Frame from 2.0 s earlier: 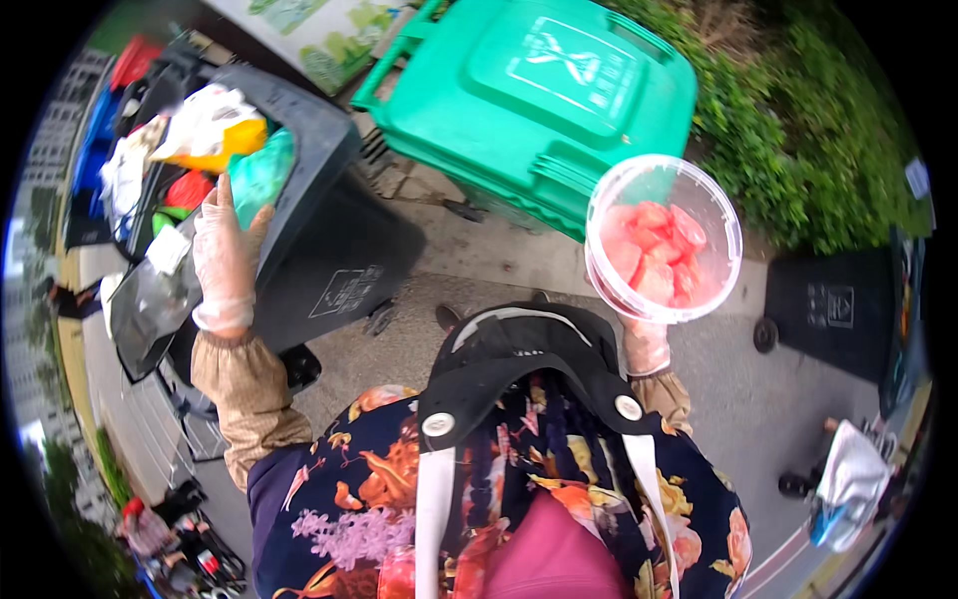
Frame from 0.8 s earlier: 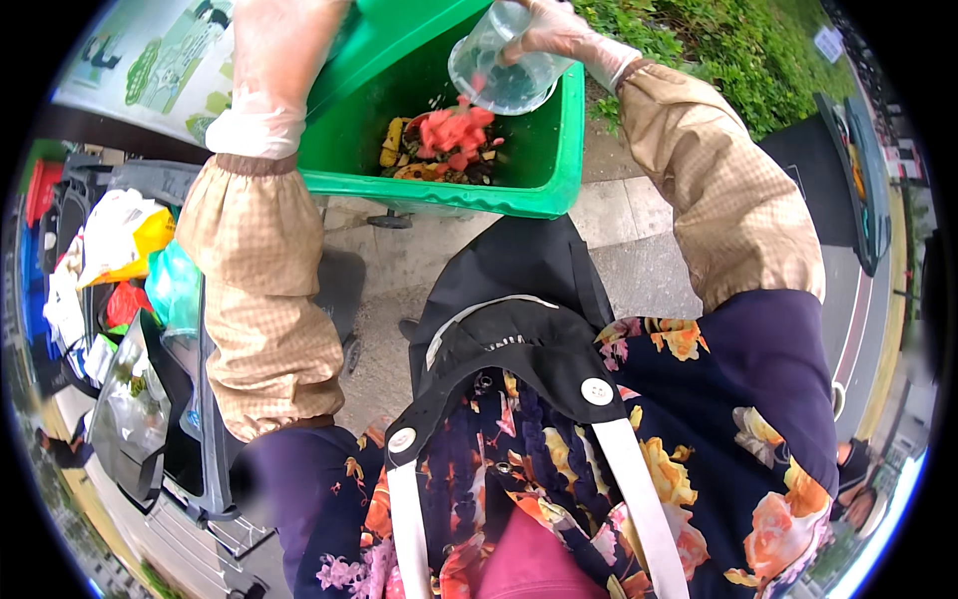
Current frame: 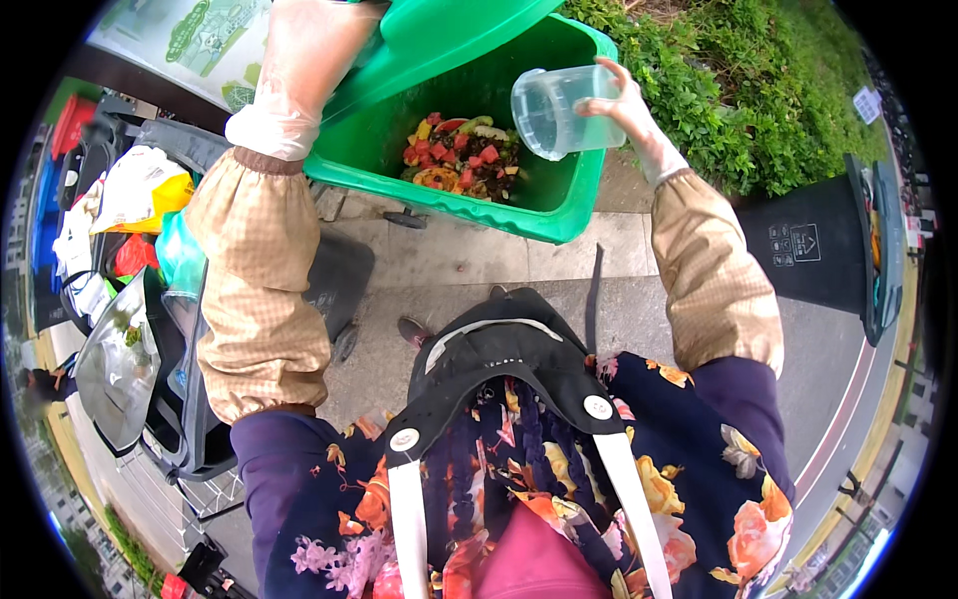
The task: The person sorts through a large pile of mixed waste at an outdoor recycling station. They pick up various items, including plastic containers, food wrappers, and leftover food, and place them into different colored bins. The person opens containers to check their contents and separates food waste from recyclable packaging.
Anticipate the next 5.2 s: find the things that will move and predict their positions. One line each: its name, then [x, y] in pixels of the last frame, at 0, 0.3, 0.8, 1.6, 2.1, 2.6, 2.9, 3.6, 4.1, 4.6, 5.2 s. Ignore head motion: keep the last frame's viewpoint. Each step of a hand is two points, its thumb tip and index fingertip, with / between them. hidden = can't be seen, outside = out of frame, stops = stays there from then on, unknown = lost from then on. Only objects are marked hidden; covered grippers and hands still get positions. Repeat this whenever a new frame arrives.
clear round plastic tub: [567, 111] [770, 177] [448, 218] [302, 409] [250, 447] [296, 428] [300, 437] [304, 439] [339, 439] [340, 444] [358, 470]
green bin lid: [442, 37] [459, 58] [346, 71] stops
clear rectangular plastic container: hidden hidden hidden [190, 287] [220, 393] [274, 405] [271, 417] [278, 429] [292, 421] [310, 437] [313, 459]
clear hinged clamshell box: hidden hidden hidden hidden [123, 383] [145, 335] [144, 346] [153, 346] [125, 410] [249, 462] [275, 504]
left hand: outside [506, 107]/[528, 80] [316, 258]/[361, 232] [289, 413]/[281, 403] [242, 443]/[241, 413] [273, 419]/[279, 410] [272, 436]/[276, 423] [278, 444]/[282, 432] [297, 435]/[301, 423] [298, 489]/[287, 449] [314, 483]/[310, 465]
right hand: [581, 109]/[601, 60] [797, 263]/[767, 184] [505, 160]/[425, 186] [177, 256]/[181, 246] [191, 370]/[185, 371] [168, 325]/[163, 314] [143, 327]/[143, 320] [138, 336]/[133, 317] [131, 377]/[127, 370] [273, 419]/[276, 421] [234, 456]/[212, 450]

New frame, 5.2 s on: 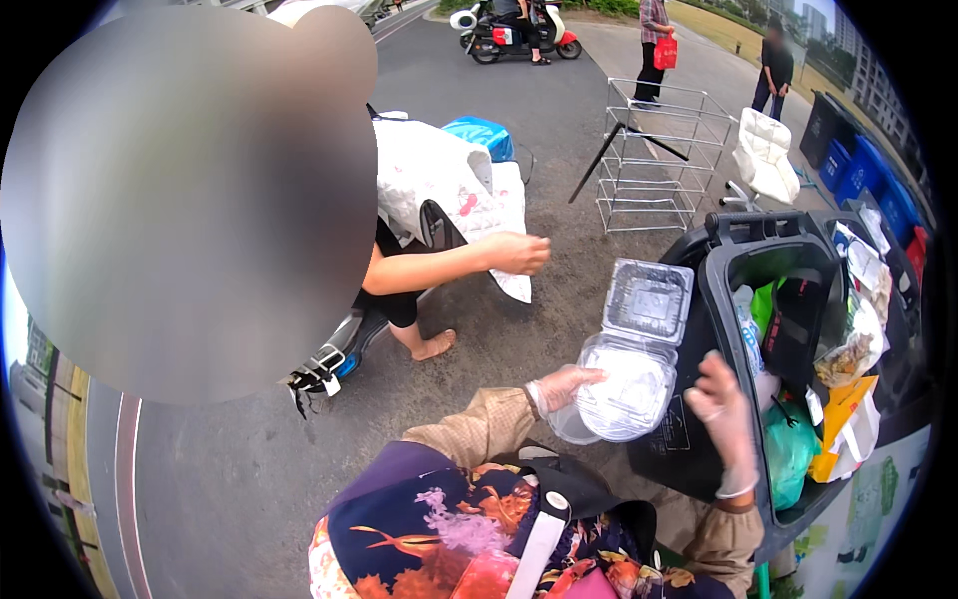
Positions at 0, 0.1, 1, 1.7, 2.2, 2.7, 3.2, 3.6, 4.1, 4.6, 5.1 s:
clear round plastic tub: [578, 416] [576, 410] [534, 412] [514, 353] [590, 234] [638, 194] [660, 174] [707, 165] [727, 166] [745, 168] [772, 151]
clear hinged clamshell box: [636, 347] [629, 344] [560, 343] [535, 283] [618, 185] [664, 154] [692, 146] [735, 136] [752, 144] [763, 147] [785, 132]
black bag with silver lining: [793, 329] [793, 329] [777, 312] [786, 342] [778, 328] [793, 378] [795, 400] hidden hidden hidden hidden
left hand: [606, 375]/[616, 379] [594, 372]/[605, 377] [529, 377]/[539, 374] [513, 319]/[522, 317] [589, 208]/[597, 216] [641, 174]/[647, 186] [673, 162]/[679, 173] [723, 151]/[728, 162] [740, 157]/[744, 167] [754, 158]/[756, 166] [779, 142]/[780, 151]
right hand: [701, 392]/[717, 359] [772, 383]/[803, 340] [759, 373]/[756, 352] [745, 389]/[743, 392] [762, 389]/[762, 380] [723, 374]/[765, 367] [747, 376]/[769, 386] [812, 228]/[817, 228] [766, 186]/[770, 189] [775, 133]/[775, 137] [803, 151]/[801, 156]

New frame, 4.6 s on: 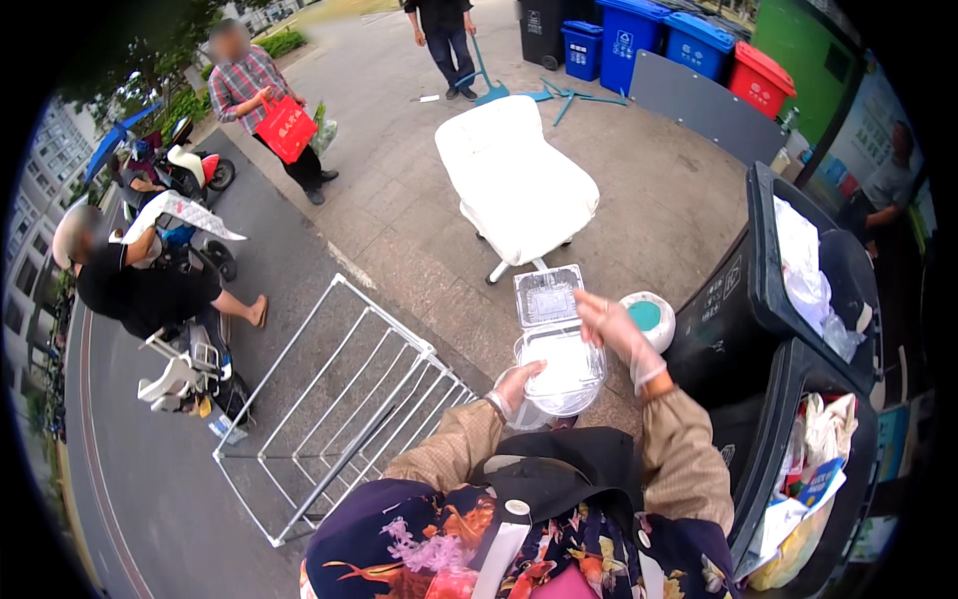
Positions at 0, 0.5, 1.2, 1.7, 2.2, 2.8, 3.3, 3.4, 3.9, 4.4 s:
clear round plastic tub: [536, 407] [571, 286] [603, 171] [624, 125] [620, 112] [633, 84] [635, 77] [636, 78] [628, 52] [626, 47]
clear hinged clamshell box: [555, 332] [582, 222] [605, 129] [619, 93] [614, 84] [625, 62] [618, 60] [618, 60] [616, 41] [611, 35]
left hand: [544, 361]/[553, 362] [578, 244]/[584, 251] [601, 144]/[608, 152] [618, 102]/[620, 111] [617, 91]/[618, 99] [630, 68]/[629, 76] [624, 64]/[622, 69] [624, 65]/[622, 70] [621, 45]/[621, 49] [620, 39]/[618, 43]
right hand: [584, 312]/[581, 300] [647, 244]/[647, 262] [676, 180]/[671, 186] [714, 133]/[710, 137] [709, 129]/[706, 134] [693, 109]/[692, 116] [679, 75]/[676, 78] [684, 72]/[682, 75] [678, 35]/[675, 34] [667, 20]/[660, 12]

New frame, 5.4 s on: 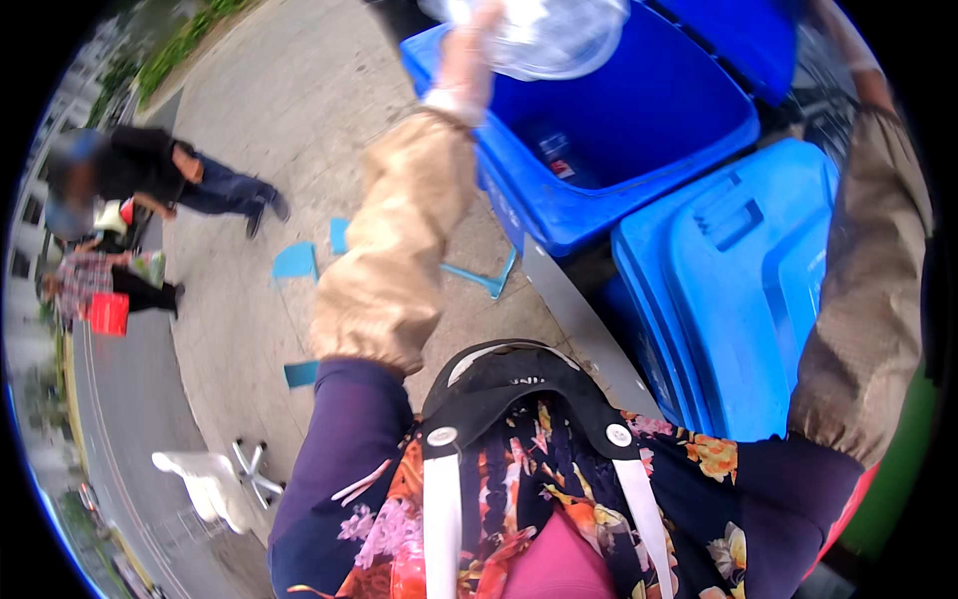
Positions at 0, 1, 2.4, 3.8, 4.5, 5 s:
left hand: [498, 20]/[493, 18] [377, 466]/[385, 469] [365, 521]/[363, 518] [340, 542]/[349, 544] [299, 564]/[306, 564] [266, 576]/[271, 577]

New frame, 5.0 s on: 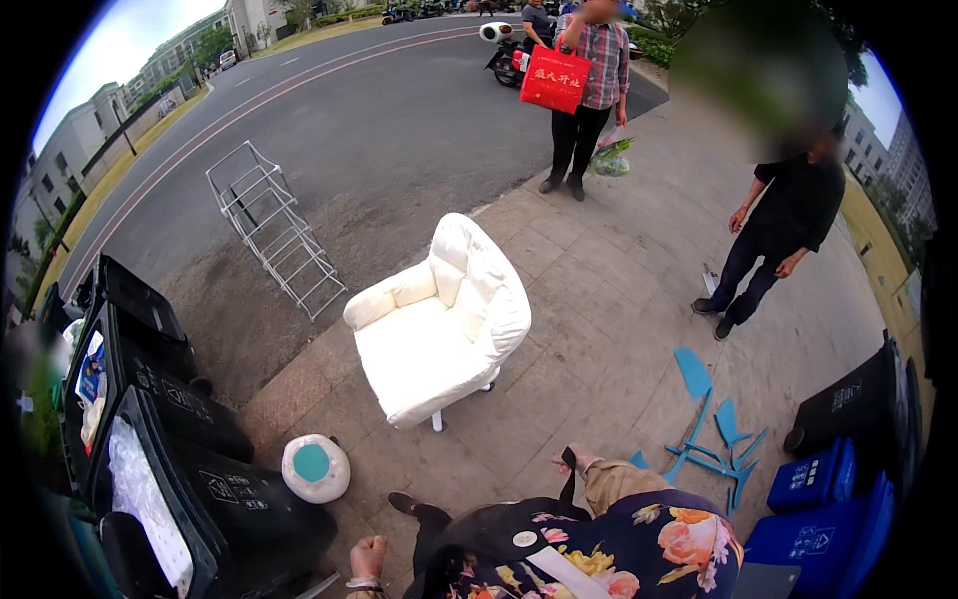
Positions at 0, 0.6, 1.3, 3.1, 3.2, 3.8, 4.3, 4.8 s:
clear clamshell box with label: hidden hidden [88, 352] [88, 441] [88, 439] [94, 396] [101, 390] [117, 394]
blue and white cartoon paper bag: [91, 373] [91, 373] [91, 373] [67, 362] [62, 369] stops
left hand: [376, 539]/[378, 544] [229, 436]/[240, 447] [100, 370]/[106, 377] [89, 460]/[92, 464] [91, 457]/[94, 461] [93, 411]/[102, 432] [97, 407]/[104, 428] [111, 422]/[119, 441]
right hand: [554, 459]/[560, 468] [458, 419]/[466, 429] [269, 300]/[276, 302] [63, 360]/[61, 362] [64, 375]/[57, 377] [101, 442]/[104, 447] [91, 408]/[99, 417] [88, 415]/[84, 423]

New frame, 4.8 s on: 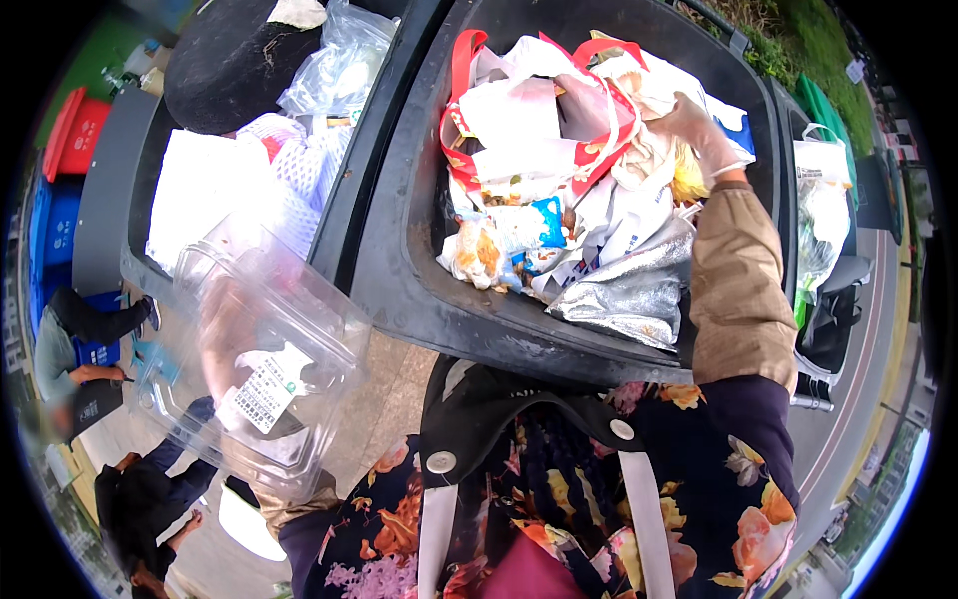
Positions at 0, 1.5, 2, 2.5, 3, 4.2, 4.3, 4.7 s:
clear clamshell box with label: [262, 367] [333, 277] [256, 150] [296, 144] stops
red and white takeout bag: [539, 120] [559, 139] stops
takeout box with red sleeve: hidden [539, 218] [544, 250] [537, 247] [538, 267] [472, 226] [504, 223] [515, 225]
left hand: [229, 301]/[222, 275] [278, 235]/[284, 199] [207, 145]/[207, 149] [504, 197]/[500, 189] [562, 246]/[559, 262] [456, 185]/[453, 180] [465, 170]/[473, 167] [521, 192]/[496, 173]
right hand: [656, 113]/[664, 88] [659, 212]/[646, 193] [716, 280]/[710, 258] [590, 238]/[592, 226] [576, 255]/[582, 237] [522, 258]/[467, 152] [534, 259]/[498, 138] [520, 202]/[497, 151]

